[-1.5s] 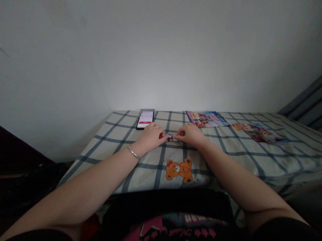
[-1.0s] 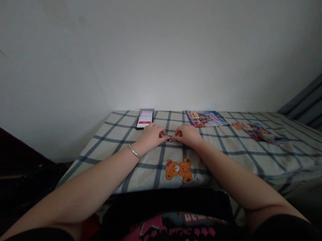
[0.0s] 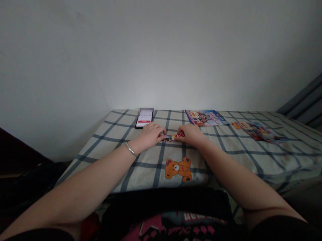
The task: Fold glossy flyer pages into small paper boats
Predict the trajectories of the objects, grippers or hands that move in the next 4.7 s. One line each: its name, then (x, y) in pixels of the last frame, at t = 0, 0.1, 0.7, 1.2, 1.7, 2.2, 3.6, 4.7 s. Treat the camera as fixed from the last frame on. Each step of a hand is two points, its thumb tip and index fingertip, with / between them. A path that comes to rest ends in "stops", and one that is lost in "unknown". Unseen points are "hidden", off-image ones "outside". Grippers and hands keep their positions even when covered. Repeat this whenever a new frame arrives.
small colorful paper boat: (171, 137) (171, 137) (170, 138) (171, 133) (172, 134) (172, 136) (171, 133) (175, 119)
left hand: (165, 137)/(164, 134) (165, 137)/(164, 135) (157, 133)/(159, 135) (164, 133)/(165, 128) (165, 136)/(165, 134) (164, 137)/(167, 139) (165, 137)/(167, 138) (163, 133)/(164, 133)
right hand: (174, 139)/(179, 135) (175, 139)/(180, 136) (182, 137)/(183, 136) (178, 133)/(181, 134) (179, 130)/(175, 132) (177, 138)/(172, 138) (179, 135)/(173, 137) (182, 119)/(181, 119)

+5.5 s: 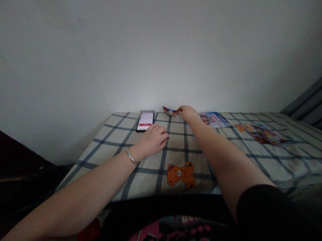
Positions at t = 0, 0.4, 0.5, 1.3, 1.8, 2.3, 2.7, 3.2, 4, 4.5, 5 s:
glossy flyer with red-bordered white back: (210, 120) (210, 120) (210, 120) (209, 121) (200, 124) (181, 133) (180, 133) (181, 135) (177, 137) (177, 146) (177, 146)
left hand: (166, 140)/(168, 139) (166, 142)/(169, 140) (166, 142)/(169, 140) (167, 143)/(170, 140) (166, 142)/(170, 138) (169, 144)/(174, 133) (169, 150)/(172, 137) (169, 149)/(175, 139) (173, 152)/(178, 146) (170, 146)/(172, 136) (170, 140)/(172, 135)
right hand: (179, 112)/(177, 111) (181, 111)/(181, 106) (183, 112)/(185, 106) (195, 129)/(198, 125) (189, 135)/(189, 136) (181, 153)/(182, 155) (186, 149)/(186, 150) (189, 154)/(190, 154) (183, 151)/(181, 151) (188, 162)/(184, 162) (181, 150)/(183, 149)

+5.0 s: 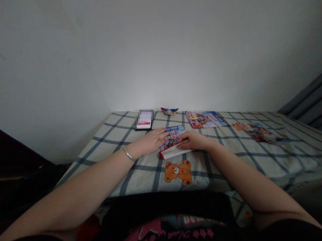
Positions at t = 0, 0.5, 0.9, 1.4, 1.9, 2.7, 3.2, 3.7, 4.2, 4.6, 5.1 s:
left hand: (167, 138)/(170, 133) (172, 149)/(176, 135) (169, 149)/(175, 136) (168, 144)/(171, 133) (168, 143)/(168, 132) (167, 143)/(165, 135) (168, 143)/(164, 136) (166, 139)/(167, 134) (166, 138)/(170, 133) (164, 137)/(168, 132) (162, 134)/(165, 129)
right hand: (178, 148)/(180, 147) (179, 142)/(179, 140) (180, 140)/(180, 138) (179, 139)/(180, 136) (178, 138)/(178, 134) (176, 141)/(176, 136) (176, 141)/(177, 135) (176, 141)/(175, 133) (176, 140)/(176, 135) (182, 135)/(181, 133) (183, 132)/(180, 129)

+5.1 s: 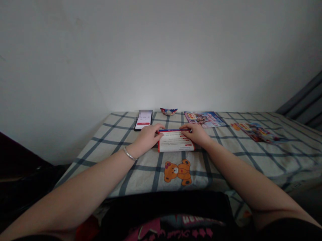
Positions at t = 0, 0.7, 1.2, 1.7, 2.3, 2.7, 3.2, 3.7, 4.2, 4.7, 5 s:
left hand: (162, 135)/(165, 129) (159, 131)/(160, 127) (158, 131)/(159, 129) (158, 130)/(159, 129) (159, 132)/(159, 132) (159, 132)/(159, 133) (160, 132)/(162, 133) (161, 136)/(162, 135) (164, 142)/(162, 135) (169, 145)/(161, 138) (170, 145)/(162, 137)
right hand: (183, 132)/(180, 130) (185, 132)/(184, 129) (186, 131)/(185, 129) (185, 130)/(185, 130) (184, 133)/(183, 133) (184, 133)/(183, 133) (183, 132)/(181, 133) (180, 137)/(182, 133) (176, 142)/(182, 135) (170, 146)/(180, 136) (170, 147)/(180, 135)

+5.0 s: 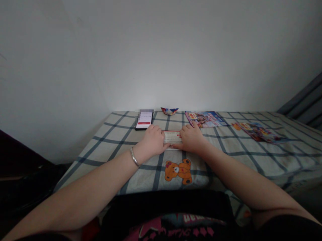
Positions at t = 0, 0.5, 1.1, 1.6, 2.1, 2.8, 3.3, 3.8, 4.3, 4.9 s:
glossy flyer with red-bordered white back: (172, 140) (173, 140) (172, 141) (172, 141) (172, 141) (171, 135) (171, 132) (171, 131) (172, 131) (173, 128)
left hand: (170, 144)/(162, 137) (172, 148)/(163, 136) (167, 148)/(163, 135) (162, 150)/(164, 133) (160, 150)/(163, 135) (163, 143)/(167, 138) (168, 141)/(164, 138) (170, 137)/(167, 139) (169, 135)/(166, 138) (164, 132)/(162, 133)
right hand: (170, 146)/(180, 135) (172, 148)/(182, 135) (177, 151)/(182, 134) (183, 150)/(180, 132) (185, 150)/(180, 133) (180, 146)/(174, 139) (177, 138)/(174, 137) (174, 137)/(173, 138) (179, 134)/(179, 134) (187, 129)/(185, 129)

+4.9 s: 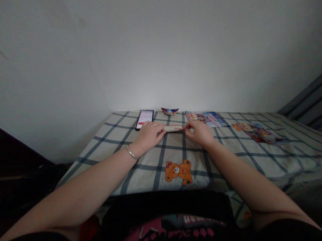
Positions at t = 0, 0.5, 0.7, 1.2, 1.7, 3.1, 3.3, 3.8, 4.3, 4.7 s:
glossy flyer with red-bordered white back: (173, 129) (173, 128) (173, 129) (171, 131) (171, 130) (172, 131) (174, 133) (174, 136) (175, 138) (176, 140)
left hand: (165, 132)/(163, 133) (164, 132)/(163, 133) (164, 133)/(163, 133) (165, 135)/(166, 136) (162, 134)/(163, 135) (169, 144)/(175, 139) (167, 146)/(174, 143) (166, 142)/(171, 137) (165, 139)/(170, 135) (165, 137)/(171, 133)
right hand: (187, 130)/(186, 129) (187, 129)/(186, 128) (184, 130)/(182, 131) (179, 137)/(177, 137) (183, 134)/(181, 135) (182, 138)/(181, 137) (185, 140)/(181, 137) (185, 145)/(184, 147) (184, 144)/(182, 145) (179, 138)/(180, 139)

